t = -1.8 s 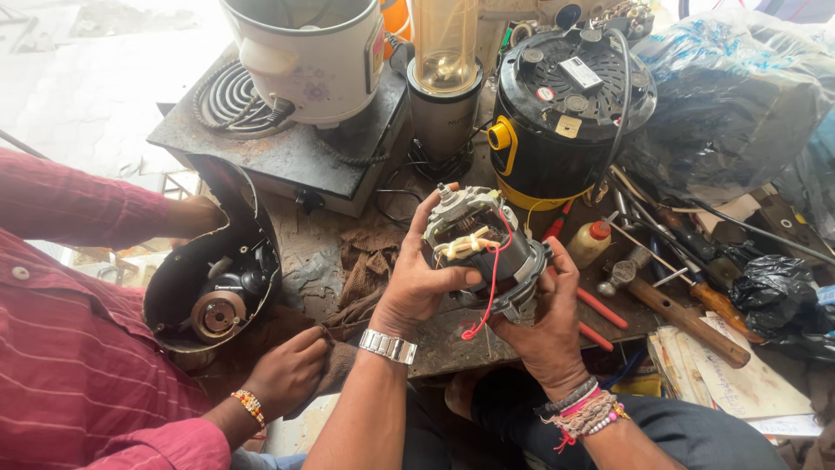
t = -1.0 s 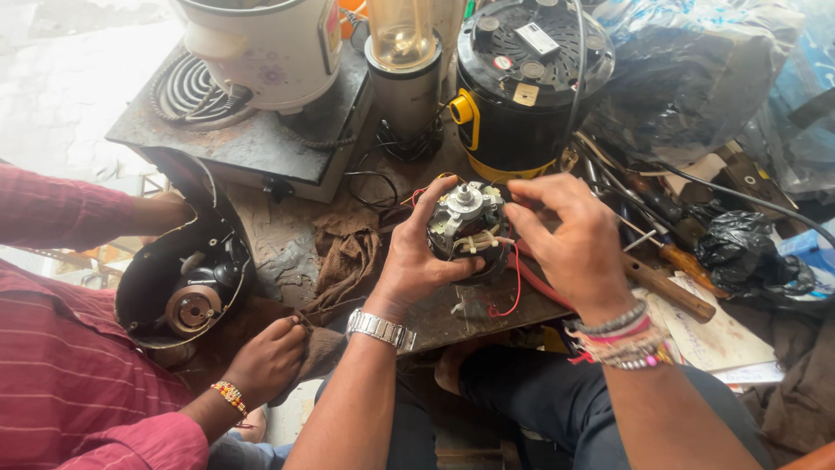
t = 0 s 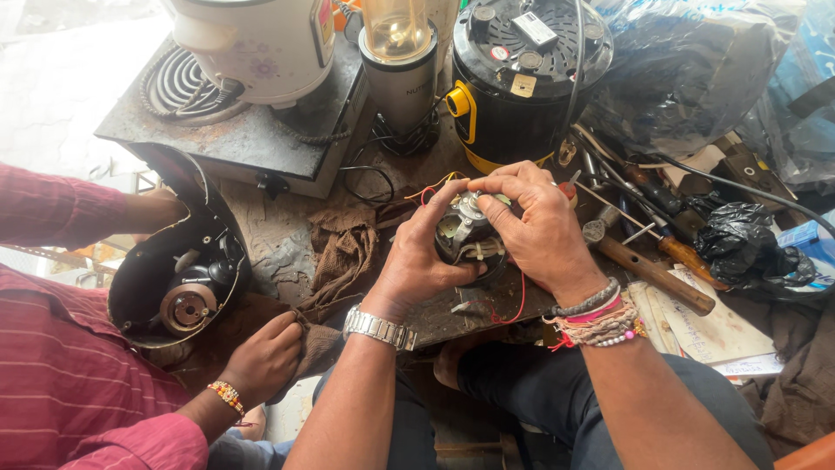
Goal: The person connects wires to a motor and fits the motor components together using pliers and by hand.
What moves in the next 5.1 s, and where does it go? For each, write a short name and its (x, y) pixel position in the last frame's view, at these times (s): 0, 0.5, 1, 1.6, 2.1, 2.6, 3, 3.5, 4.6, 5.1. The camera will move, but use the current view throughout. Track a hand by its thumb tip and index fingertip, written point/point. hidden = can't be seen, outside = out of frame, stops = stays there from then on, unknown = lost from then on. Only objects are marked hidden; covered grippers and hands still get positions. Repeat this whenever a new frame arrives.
right hand: (473, 201)/(471, 183) (497, 194)/(487, 175) (483, 194)/(499, 194) (482, 196)/(482, 186) (465, 215)/(488, 194) (474, 205)/(486, 193) (472, 205)/(477, 187) (479, 202)/(477, 184) (480, 182)/(495, 189) (481, 184)/(492, 173)

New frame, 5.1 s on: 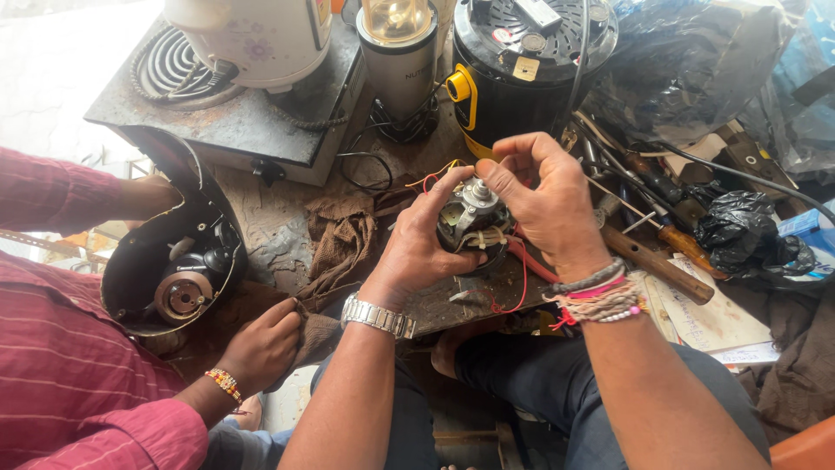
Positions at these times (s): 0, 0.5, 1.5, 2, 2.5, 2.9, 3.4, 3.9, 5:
electric motor with red and yellow wires: (474, 225) (477, 223) (433, 188) (454, 191) (446, 193) (451, 194) (456, 197) (461, 200) (455, 194)
left hand: (484, 262)/(469, 168) (484, 263)/(469, 168) (422, 213)/(383, 134) (444, 225)/(402, 133) (437, 228)/(398, 134) (439, 227)/(400, 134) (444, 228)/(406, 137) (445, 232)/(412, 137) (440, 224)/(406, 134)
right hand: (483, 169)/(494, 158) (495, 159)/(498, 156) (483, 267)/(504, 191) (469, 257)/(504, 178) (492, 253)/(499, 178) (520, 213)/(497, 196) (527, 208)/(508, 189) (536, 208)/(505, 193) (527, 216)/(496, 194)

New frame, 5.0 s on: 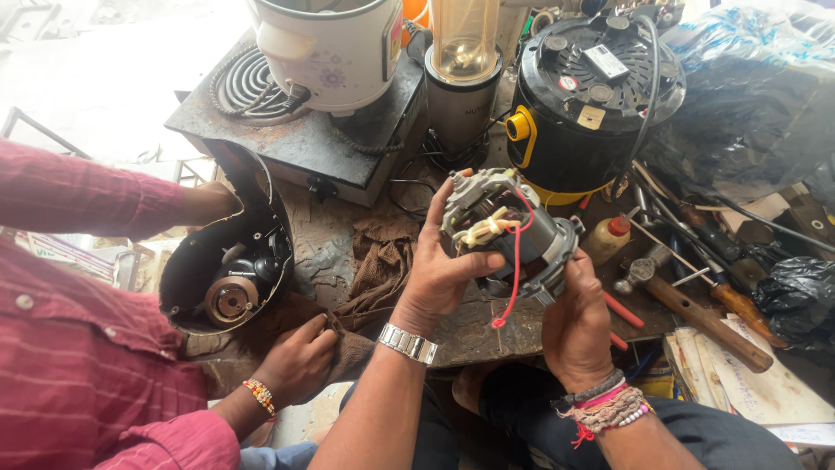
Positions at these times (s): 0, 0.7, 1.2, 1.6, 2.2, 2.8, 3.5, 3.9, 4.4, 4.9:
electric motor with red and yellow wires: (511, 234) (502, 230) (500, 232) (497, 233) (490, 240) (498, 233) (484, 224) (492, 235) (533, 271) (539, 280)
left hand: (498, 263)/(470, 171) (491, 261)/(463, 168) (489, 264)/(461, 168) (483, 262)/(454, 172) (463, 275)/(449, 172) (482, 265)/(454, 169) (474, 246)/(441, 170) (491, 262)/(466, 181) (533, 299)/(527, 212) (538, 309)/(533, 223)
right hand: (583, 264)/(550, 237) (563, 270)/(563, 229) (548, 279)/(567, 226) (545, 282)/(569, 224) (519, 303)/(583, 231) (541, 283)/(569, 227) (567, 251)/(568, 228) (554, 209)/(557, 192) (540, 207)/(531, 206) (534, 220)/(531, 221)

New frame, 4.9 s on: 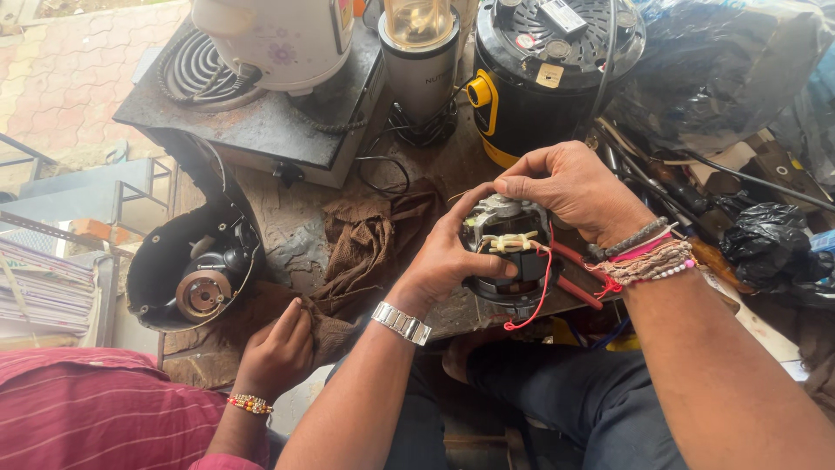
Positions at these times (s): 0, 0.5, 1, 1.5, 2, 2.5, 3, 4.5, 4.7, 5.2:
electric motor with red and yellow wires: (509, 245) (510, 249) (512, 252) (512, 252) (516, 256) (515, 258) (512, 252) (469, 198) stops
left hand: (509, 274)/(501, 188) (511, 276)/(506, 189) (510, 278)/(507, 191) (511, 279)/(507, 193) (515, 284)/(509, 195) (514, 285)/(509, 198) (510, 278)/(501, 191) (453, 226)/(420, 140) (448, 220)/(421, 142) (450, 216)/(419, 145)
right hand: (500, 185)/(498, 185) (500, 186)/(498, 187) (516, 183)/(508, 177) (519, 176)/(509, 174) (511, 180)/(516, 183) (511, 170)/(511, 174) (538, 137)/(535, 140) (526, 234)/(505, 202) (530, 220)/(507, 198) (537, 195)/(504, 198)

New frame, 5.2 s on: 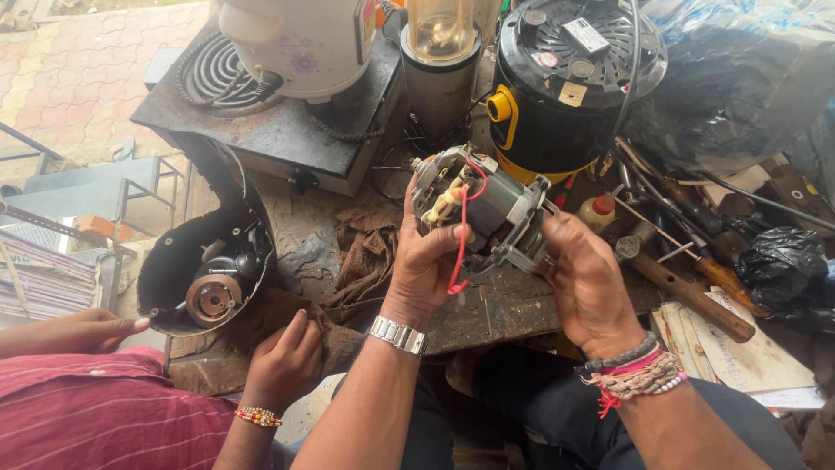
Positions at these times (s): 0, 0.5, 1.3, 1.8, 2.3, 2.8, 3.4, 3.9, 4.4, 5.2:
electric motor with red and yellow wires: (480, 210) (481, 207) (480, 205) (471, 222) (529, 190) (511, 220) (510, 211) (503, 208) (515, 219) (514, 220)
long silver bolt: hidden hidden hidden hidden hidden hidden hidden (654, 201) (590, 194) (574, 208)
left hand: (466, 231)/(436, 157) (467, 231)/(435, 159) (467, 228)/(437, 159) (449, 228)/(447, 188) (271, 353)/(268, 336) (474, 230)/(476, 180) (475, 218)/(482, 180) (458, 209)/(490, 193) (467, 218)/(500, 199) (470, 225)/(502, 198)
right hand: (555, 213)/(520, 214) (534, 235)/(519, 217) (507, 263)/(518, 194) (512, 239)/(582, 176) (301, 339)/(292, 331) (205, 311)/(204, 307) (186, 305)/(172, 285) (676, 199)/(714, 197) (609, 200)/(630, 198) (581, 222)/(602, 219)

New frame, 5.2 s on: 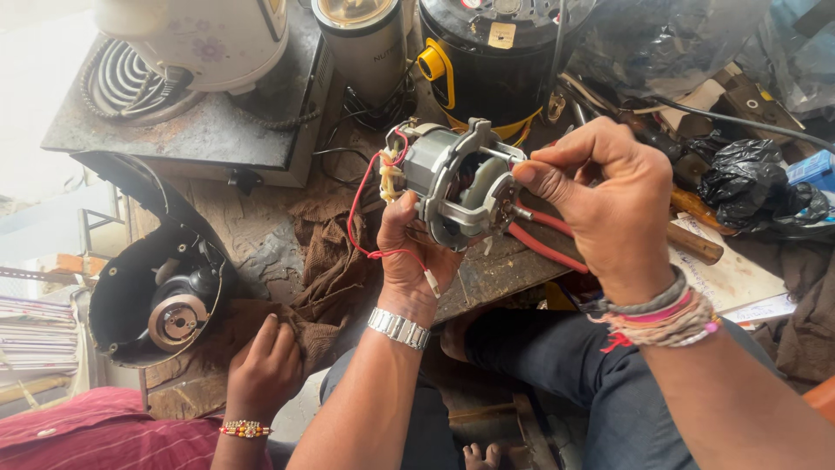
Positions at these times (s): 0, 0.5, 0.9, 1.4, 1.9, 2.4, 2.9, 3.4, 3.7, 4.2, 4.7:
electric motor with red and yellow wires: (455, 183) (449, 181) (438, 175) (442, 174) (448, 174) (447, 181) (442, 183) (454, 180) (478, 176) (469, 197) (455, 216)
long silver bolt: (506, 158) (493, 152) (464, 140) (472, 145) (481, 148) (492, 161) (490, 163) (487, 151) (523, 147) (499, 177) (478, 210)
left hand: (407, 197)/(440, 162) (398, 196)/(431, 169) (386, 190)/(414, 165) (389, 190)/(414, 171) (392, 192)/(418, 171) (395, 197)/(431, 164) (398, 201)/(430, 170) (397, 205)/(438, 171) (423, 192)/(447, 169) (443, 222)/(439, 183) (444, 248)/(421, 174)
right hand: (515, 172)/(537, 163) (497, 193)/(542, 117) (456, 245)/(536, 114) (436, 242)/(532, 120) (429, 243)/(527, 115) (515, 181)/(528, 167) (509, 172)/(521, 167) (525, 154)/(479, 137) (566, 144)/(491, 126) (521, 172)/(485, 146) (491, 218)/(462, 179)

